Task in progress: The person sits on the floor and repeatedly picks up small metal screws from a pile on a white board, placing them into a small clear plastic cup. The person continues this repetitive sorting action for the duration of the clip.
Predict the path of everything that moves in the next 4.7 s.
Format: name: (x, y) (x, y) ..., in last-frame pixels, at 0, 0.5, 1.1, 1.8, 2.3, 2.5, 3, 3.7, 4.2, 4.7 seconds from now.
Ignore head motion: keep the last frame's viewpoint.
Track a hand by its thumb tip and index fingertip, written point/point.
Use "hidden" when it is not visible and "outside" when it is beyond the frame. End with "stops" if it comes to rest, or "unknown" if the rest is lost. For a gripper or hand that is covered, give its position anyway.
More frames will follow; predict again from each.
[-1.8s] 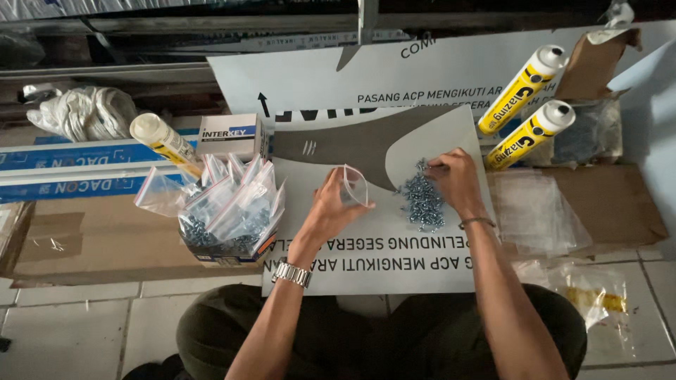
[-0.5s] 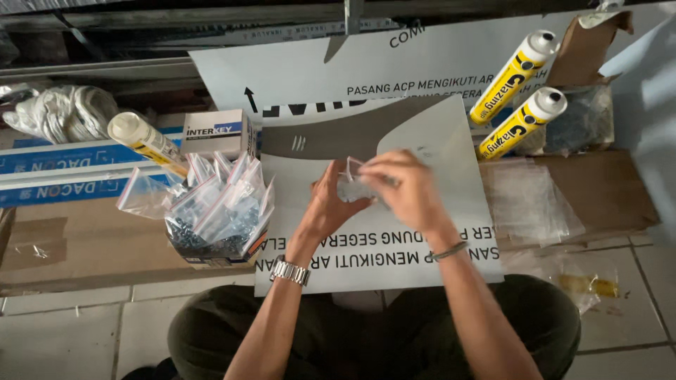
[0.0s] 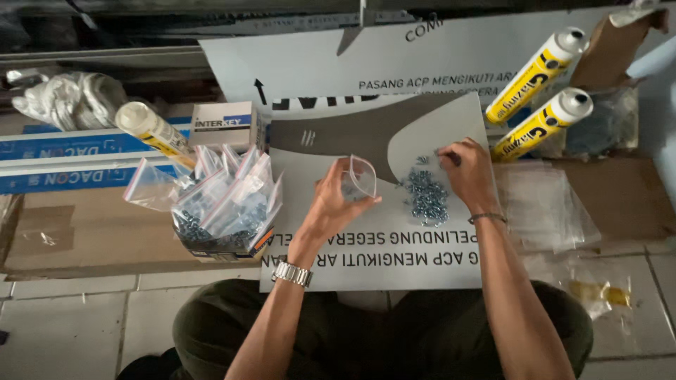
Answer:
right hand: (440, 157)/(440, 154) (437, 153)/(434, 145) (426, 152)/(424, 146) (438, 159)/(435, 148) (441, 167)/(442, 161) (441, 161)/(445, 153) (418, 149)/(410, 142) (430, 166)/(433, 159) (388, 156)/(392, 147) (416, 162)/(414, 157)

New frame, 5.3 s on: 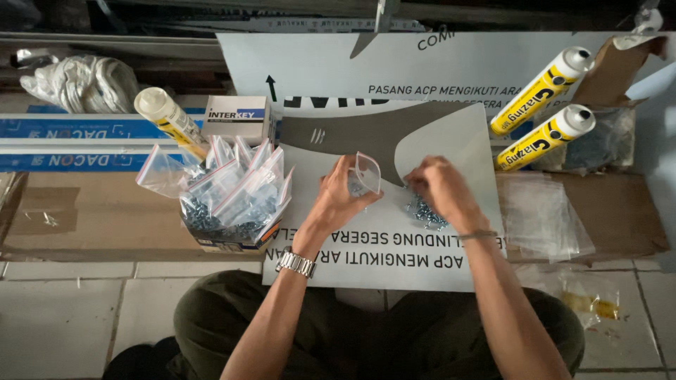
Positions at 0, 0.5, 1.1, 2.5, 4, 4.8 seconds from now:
right hand: (412, 185)/(410, 185) (403, 167)/(404, 161) (406, 207)/(405, 195) (380, 169)/(377, 158) (445, 221)/(445, 213) (385, 176)/(378, 166)

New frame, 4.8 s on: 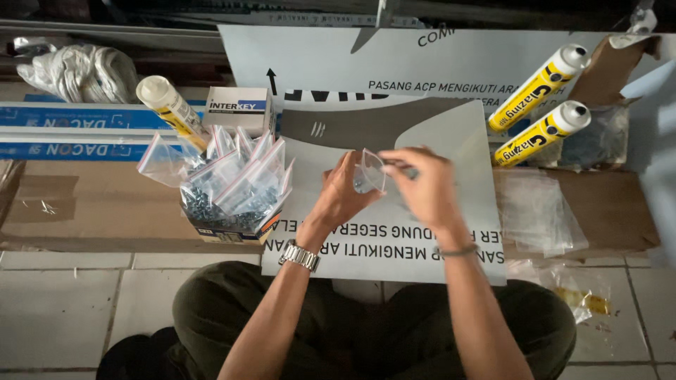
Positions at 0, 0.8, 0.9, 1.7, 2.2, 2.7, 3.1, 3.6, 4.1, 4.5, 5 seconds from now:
right hand: (386, 167)/(379, 157) (458, 195)/(457, 185) (454, 193)/(450, 185) (383, 166)/(382, 163) (452, 182)/(451, 174) (445, 210)/(446, 204) (445, 190)/(448, 188) (447, 191)/(449, 184) (448, 207)/(448, 206) (440, 221)/(439, 214) (389, 177)/(389, 173)

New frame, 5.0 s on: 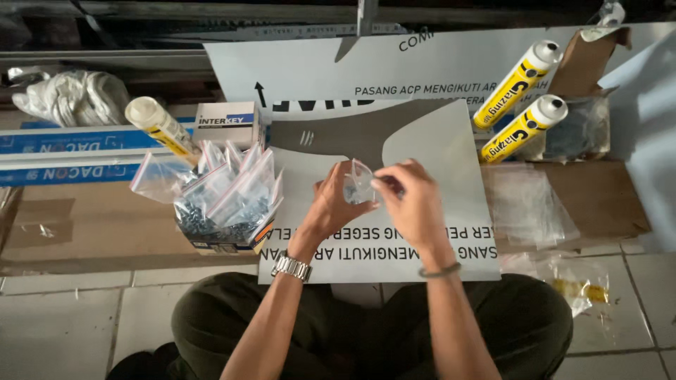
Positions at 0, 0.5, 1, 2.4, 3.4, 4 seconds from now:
left hand: (377, 211)/(359, 171) (377, 207)/(363, 171) (375, 207)/(362, 171) (378, 206)/(364, 172) (381, 206)/(364, 158) (382, 205)/(364, 158)
right hand: (375, 179)/(376, 175) (443, 225)/(445, 211) (432, 222)/(435, 218) (433, 203)/(436, 201) (416, 182)/(417, 173) (427, 216)/(427, 211)

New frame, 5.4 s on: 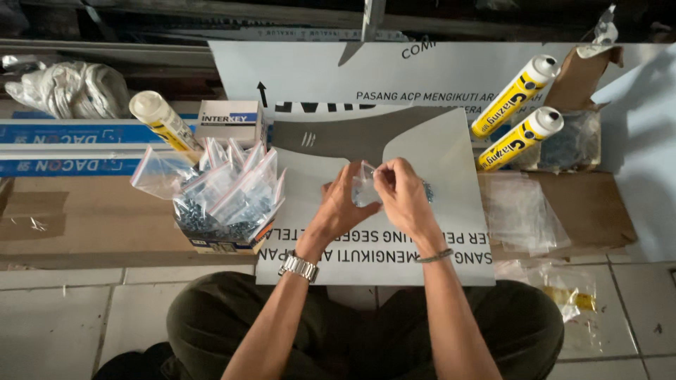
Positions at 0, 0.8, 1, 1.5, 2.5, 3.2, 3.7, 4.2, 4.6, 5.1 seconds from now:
small clear zip bag: (364, 186) (365, 187) (364, 187) (366, 186) (363, 178) (359, 170) (360, 171) (363, 174) (361, 175) (364, 182)
left hand: (380, 210)/(366, 164) (380, 212)/(364, 167) (380, 213)/(364, 167) (380, 212)/(365, 167) (379, 198)/(365, 159) (377, 186)/(362, 152) (379, 187)/(363, 152) (380, 191)/(364, 156) (381, 193)/(365, 156) (385, 196)/(373, 160)
right hand: (375, 175)/(380, 173) (422, 214)/(424, 210) (428, 211)/(428, 208) (415, 188)/(416, 180) (428, 213)/(429, 203) (431, 198)/(433, 192) (434, 191)/(435, 186) (434, 196)/(433, 191) (445, 186)/(445, 185) (376, 173)/(372, 173)

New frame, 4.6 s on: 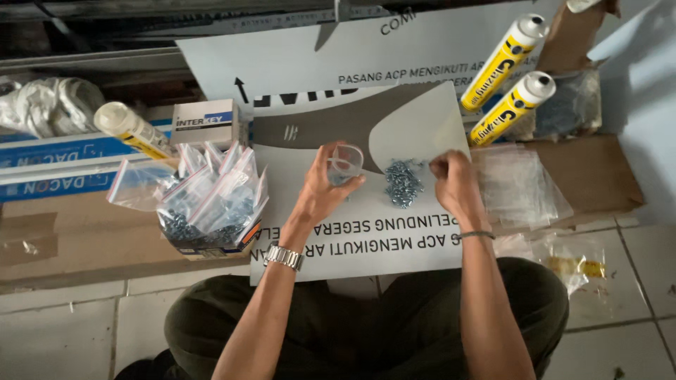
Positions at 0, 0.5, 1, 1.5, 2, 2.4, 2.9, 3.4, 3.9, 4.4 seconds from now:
small clear zip bag: (343, 166) (347, 172) (347, 168) (348, 170) (348, 170) (348, 170) (350, 171) (346, 173) (352, 181) (353, 185)
left hand: (366, 182)/(346, 145) (370, 185)/(355, 149) (370, 185)/(348, 147) (371, 187)/(349, 147) (371, 188)/(348, 148) (370, 189)/(350, 149) (371, 190)/(349, 147) (369, 195)/(344, 148) (341, 175)/(344, 175) (348, 177)/(349, 179)
right hand: (435, 166)/(435, 165) (358, 162)/(354, 163) (412, 167)/(411, 158) (422, 163)/(420, 159) (424, 165)/(422, 158) (426, 174)/(420, 168) (374, 155)/(373, 150) (367, 174)/(362, 170) (350, 176)/(351, 170) (352, 173)/(357, 178)

